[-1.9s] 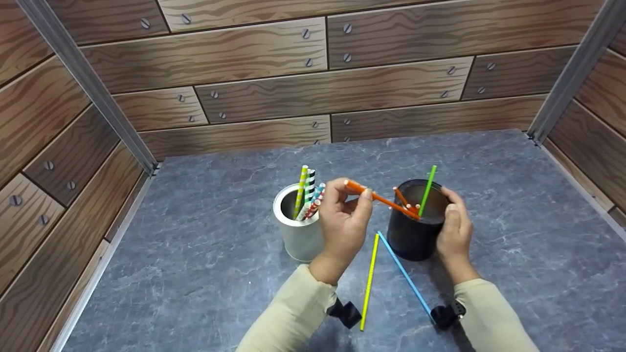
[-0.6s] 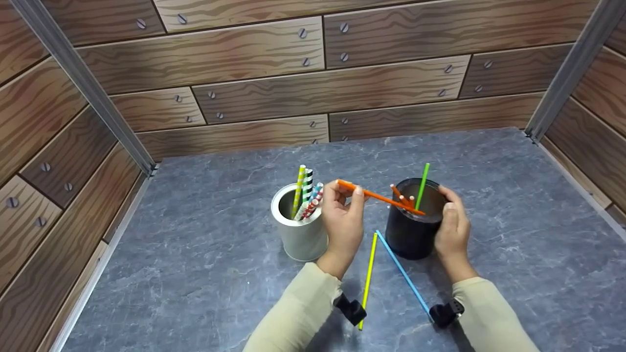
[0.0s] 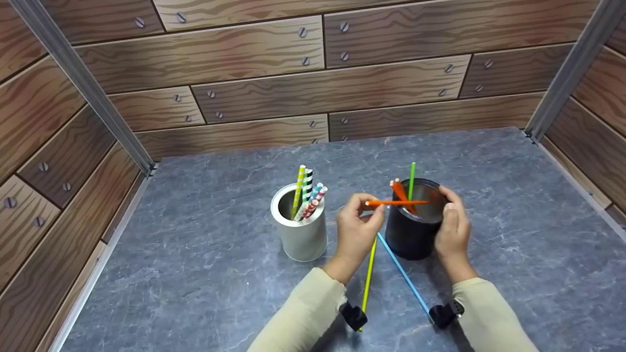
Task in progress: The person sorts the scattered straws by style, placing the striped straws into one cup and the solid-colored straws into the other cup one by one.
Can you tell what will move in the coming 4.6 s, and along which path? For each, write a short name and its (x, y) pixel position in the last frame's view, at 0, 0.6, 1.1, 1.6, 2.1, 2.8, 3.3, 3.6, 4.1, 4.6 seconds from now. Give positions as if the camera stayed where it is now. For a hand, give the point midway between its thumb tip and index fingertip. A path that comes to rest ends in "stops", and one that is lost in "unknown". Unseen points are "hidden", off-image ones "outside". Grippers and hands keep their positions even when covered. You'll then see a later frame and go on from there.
orange straw: (398, 202) (415, 212) stops
left hand: (387, 209) (387, 225) (384, 230) (375, 242) (378, 246) (374, 248) (381, 249) (378, 250) (374, 250) (373, 250)

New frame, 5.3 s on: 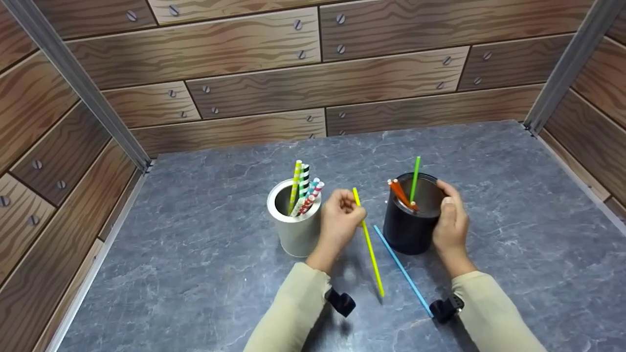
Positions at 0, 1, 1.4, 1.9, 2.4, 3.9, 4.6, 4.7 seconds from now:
solid yellow straw: (369, 242) (366, 191) (382, 200) (402, 205) (427, 208) stops
left hand: (365, 212) (351, 194) (373, 204) (389, 211) (394, 216) (387, 245) stops

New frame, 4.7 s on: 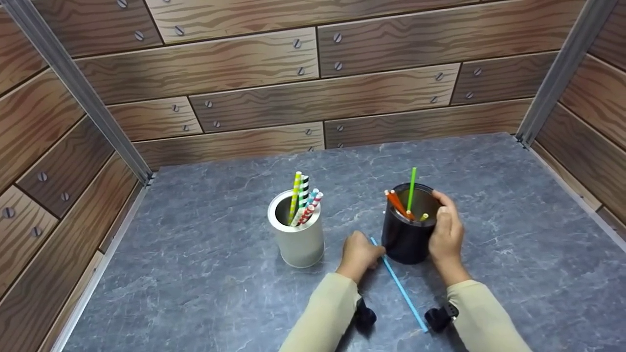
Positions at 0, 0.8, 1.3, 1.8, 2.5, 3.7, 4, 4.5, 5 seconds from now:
solid blue straw: (399, 285) (379, 293) (374, 294) (368, 292) (370, 263) (368, 201) (377, 204) (392, 208) (402, 209)
left hand: (385, 255) (385, 253) (383, 254) (379, 251) (368, 222) (353, 199) (367, 205) (384, 207) (397, 213)

